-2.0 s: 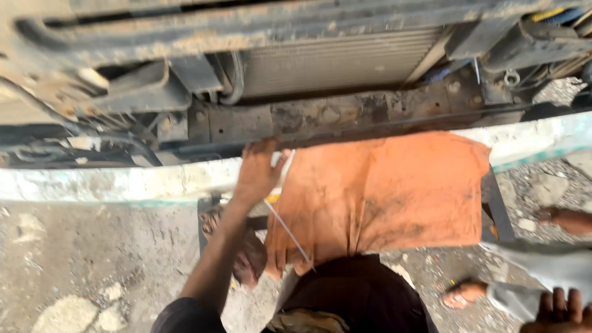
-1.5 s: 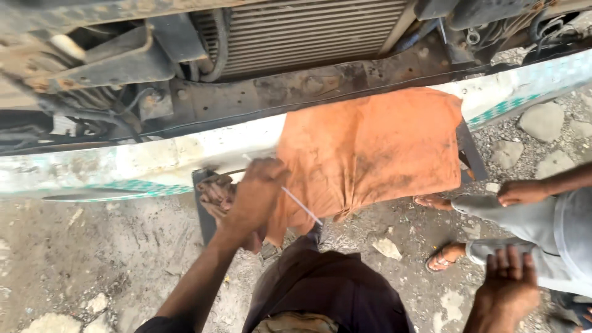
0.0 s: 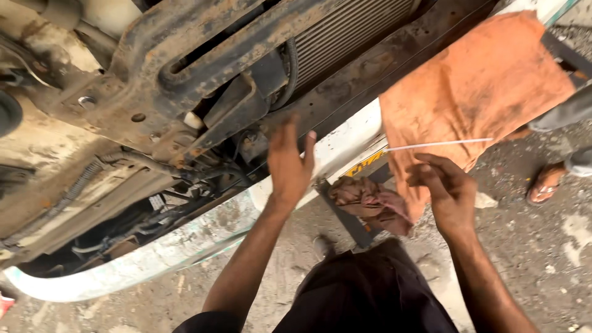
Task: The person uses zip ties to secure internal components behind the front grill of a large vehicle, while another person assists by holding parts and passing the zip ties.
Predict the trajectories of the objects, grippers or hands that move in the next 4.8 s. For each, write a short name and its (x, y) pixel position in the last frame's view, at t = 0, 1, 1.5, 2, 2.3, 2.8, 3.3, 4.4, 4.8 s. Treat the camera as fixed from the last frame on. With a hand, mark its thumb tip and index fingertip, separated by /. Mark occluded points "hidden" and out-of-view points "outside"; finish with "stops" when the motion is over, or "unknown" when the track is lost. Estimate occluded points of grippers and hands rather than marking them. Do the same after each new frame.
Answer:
left hand: (312, 134)/(296, 112) (240, 91)/(238, 84) (235, 83)/(231, 81) (250, 99)/(241, 96) (294, 125)/(279, 116) unknown
right hand: (423, 167)/(417, 155) (286, 49)/(285, 40) (281, 51)/(279, 41) (278, 62)/(280, 48) (284, 69)/(284, 51) (291, 87)/(288, 63) (281, 104)/(284, 99) (273, 92)/(274, 93) (274, 102)/(271, 100)

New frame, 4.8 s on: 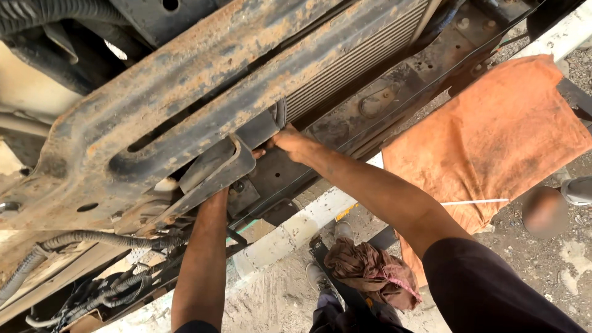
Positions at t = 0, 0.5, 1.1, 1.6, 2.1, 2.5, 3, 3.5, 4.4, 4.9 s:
white zip tie: (464, 203) (464, 203) (464, 203) (464, 203) (464, 203) (460, 211) (430, 204) (328, 136) (321, 118) hidden
right hand: (265, 137)/(263, 133) (269, 130)/(269, 130) (281, 132)/(280, 134) (275, 150)/(284, 131) (423, 211)/(420, 199) (416, 214)/(418, 204) (424, 211)/(423, 201) (336, 141)/(330, 134) (291, 104)/(290, 110) (292, 121)/(291, 118)

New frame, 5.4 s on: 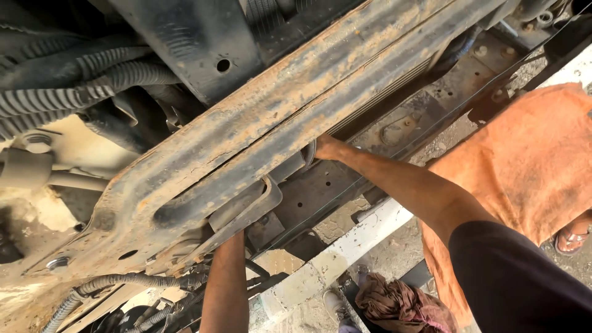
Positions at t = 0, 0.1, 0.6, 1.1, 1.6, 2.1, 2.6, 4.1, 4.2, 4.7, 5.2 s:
right hand: (301, 147)/(294, 137) (304, 147)/(295, 141) (302, 150)/(300, 139) (311, 153)/(308, 151) (300, 161)/(297, 162) (277, 169)/(274, 174) (277, 164)/(275, 163) (280, 162)/(280, 164) (279, 161)/(278, 162) (277, 158)/(276, 160) (281, 161)/(281, 160)

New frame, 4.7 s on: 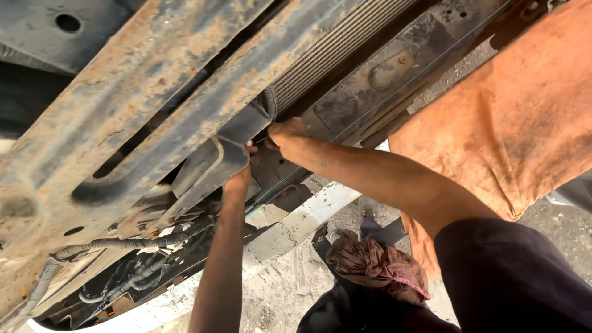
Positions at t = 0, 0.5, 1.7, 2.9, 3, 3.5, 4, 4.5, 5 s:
left hand: (246, 147)/(247, 145) (243, 147)/(241, 142) (245, 148)/(239, 149) (256, 142)/(253, 143) (259, 144)/(256, 143) (260, 148)/(256, 145) (259, 146)/(255, 145) (264, 144)/(261, 141) (270, 156)/(263, 147)
right hand: (268, 126)/(267, 128) (272, 129)/(271, 128) (277, 134)/(276, 132) (268, 132)/(266, 136) stops

